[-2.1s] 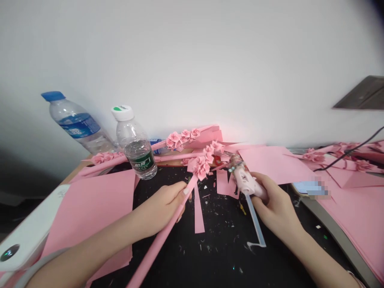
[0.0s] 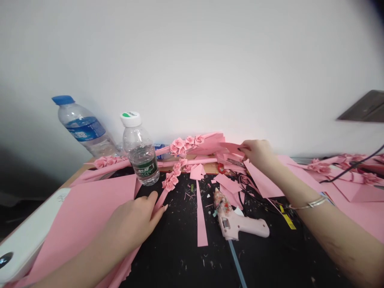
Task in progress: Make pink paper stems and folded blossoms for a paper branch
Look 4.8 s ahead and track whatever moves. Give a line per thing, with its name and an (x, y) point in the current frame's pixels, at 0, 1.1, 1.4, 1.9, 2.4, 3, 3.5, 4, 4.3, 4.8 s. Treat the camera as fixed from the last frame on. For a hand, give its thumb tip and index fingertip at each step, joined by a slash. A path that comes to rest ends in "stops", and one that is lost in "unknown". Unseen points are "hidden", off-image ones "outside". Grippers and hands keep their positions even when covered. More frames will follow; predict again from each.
hot glue gun: (232, 222) (229, 219) (242, 211) (263, 168) (259, 172) stops
small pink paper square: (234, 148) (193, 192) (185, 185) (190, 191) (199, 198) (196, 212) (199, 217) (197, 223) stops
left hand: (161, 203)/(152, 210) (189, 193)/(192, 188) (182, 187)/(185, 182) (187, 193)/(191, 188) (193, 199)/(198, 195) (187, 192)/(204, 195) (195, 205)/(204, 205) (201, 216)/(208, 210) (202, 213)/(209, 211) (201, 211)/(209, 213)
right hand: (243, 148)/(240, 152) (251, 226)/(237, 202) (263, 220)/(249, 197) (274, 176)/(270, 165) (271, 179)/(272, 159) (224, 221)/(201, 200) (221, 220)/(217, 216) (214, 222)/(216, 222) (217, 221)/(219, 229) (302, 194)/(314, 213)

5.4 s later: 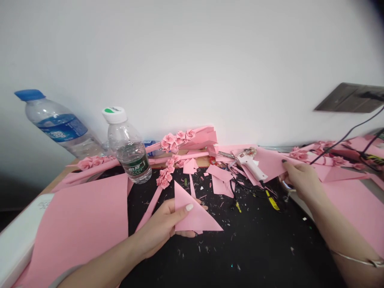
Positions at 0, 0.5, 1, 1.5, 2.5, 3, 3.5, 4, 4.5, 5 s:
large pink paper sheet: (292, 142) (321, 124) (216, 114) (208, 127) hidden hidden hidden (203, 117) stops
left hand: (194, 205)/(202, 205) (194, 204)/(202, 203) (194, 205)/(202, 203) (193, 206)/(203, 205) (192, 205)/(201, 202) (192, 204)/(202, 202) (192, 205)/(201, 203) (192, 202)/(197, 199) (193, 204)/(197, 202) (192, 204)/(196, 202)

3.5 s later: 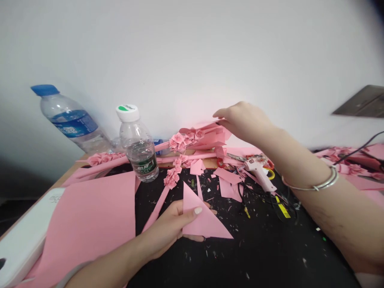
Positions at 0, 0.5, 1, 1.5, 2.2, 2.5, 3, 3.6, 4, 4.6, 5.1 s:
small pink paper square: (201, 218) (200, 217) (200, 215) (199, 214) (198, 211) (198, 208) (206, 221) (207, 224) (209, 226) (204, 207) (218, 221)
left hand: (202, 208)/(210, 207) (201, 205)/(205, 202) (202, 207)/(205, 204) (201, 207)/(204, 205) (202, 211)/(202, 204) (203, 211)/(203, 205) (201, 211)/(202, 209) (199, 221)/(210, 219) (199, 225)/(211, 223) (194, 202)/(194, 203) (205, 218)/(207, 220)

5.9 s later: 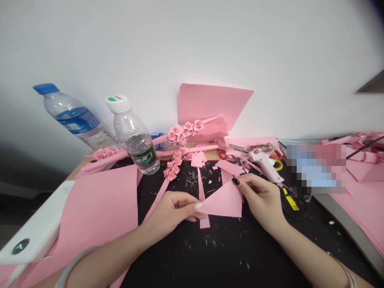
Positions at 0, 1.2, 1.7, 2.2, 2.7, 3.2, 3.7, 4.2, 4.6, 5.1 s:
small pink paper square: (226, 202) (220, 200) (214, 202) (211, 206) (204, 205) (207, 208) (212, 212) (212, 205) (214, 208) (215, 204)
left hand: (203, 204)/(204, 209) (201, 204)/(206, 192) (204, 204)/(210, 204) (211, 220)/(208, 227) (199, 198)/(210, 203) (205, 212)/(214, 204) (208, 212)/(213, 209) (208, 215)/(212, 208) (207, 217)/(212, 203) (208, 220)/(213, 216)
right hand: (236, 181)/(233, 185) (232, 200)/(219, 177) (219, 197)/(217, 196) (220, 203)/(212, 196) (226, 205)/(202, 192) (223, 224)/(203, 194) (216, 200)/(219, 212) (217, 197)/(225, 208) (216, 205)/(222, 214) (218, 201)/(232, 211)

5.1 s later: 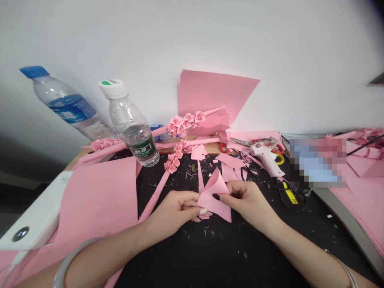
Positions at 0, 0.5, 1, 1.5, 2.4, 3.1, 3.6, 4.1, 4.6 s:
small pink paper square: (215, 197) (215, 198) (212, 193) (208, 192) (214, 203) (208, 204) (207, 209) (205, 201) (207, 197)
left hand: (208, 212)/(212, 208) (209, 210)/(211, 209) (203, 196)/(204, 205) (203, 194)/(202, 204) (204, 200)/(200, 211) (207, 207)/(214, 208) (207, 211)/(217, 227) (206, 205)/(214, 218) (198, 193)/(214, 200)
right hand: (218, 194)/(232, 204) (217, 195)/(231, 204) (219, 190)/(233, 204) (216, 192)/(230, 211) (216, 197)/(224, 202) (214, 196)/(214, 197) (224, 187)/(229, 200) (234, 177)/(232, 195) (222, 184)/(226, 196)

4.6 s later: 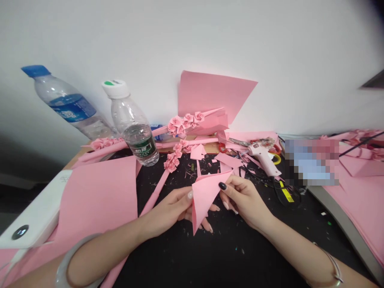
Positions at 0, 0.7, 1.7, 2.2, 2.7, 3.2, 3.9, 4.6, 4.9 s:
small pink paper square: (206, 195) (201, 194) (205, 204) (208, 202) (204, 197) stops
left hand: (197, 191)/(213, 198) (196, 197)/(201, 195) (199, 196)/(202, 193) (190, 188)/(200, 192) (198, 196)/(202, 183) (198, 195)/(201, 182) (198, 197)/(201, 185) (198, 199)/(202, 187) (199, 199)/(196, 199)
right hand: (221, 182)/(224, 194) (222, 189)/(209, 189) (214, 195)/(205, 190) (229, 184)/(212, 190) (212, 196)/(207, 184) (213, 195)/(207, 181) (213, 195)/(207, 184) (211, 199)/(208, 191) (213, 197)/(210, 192)

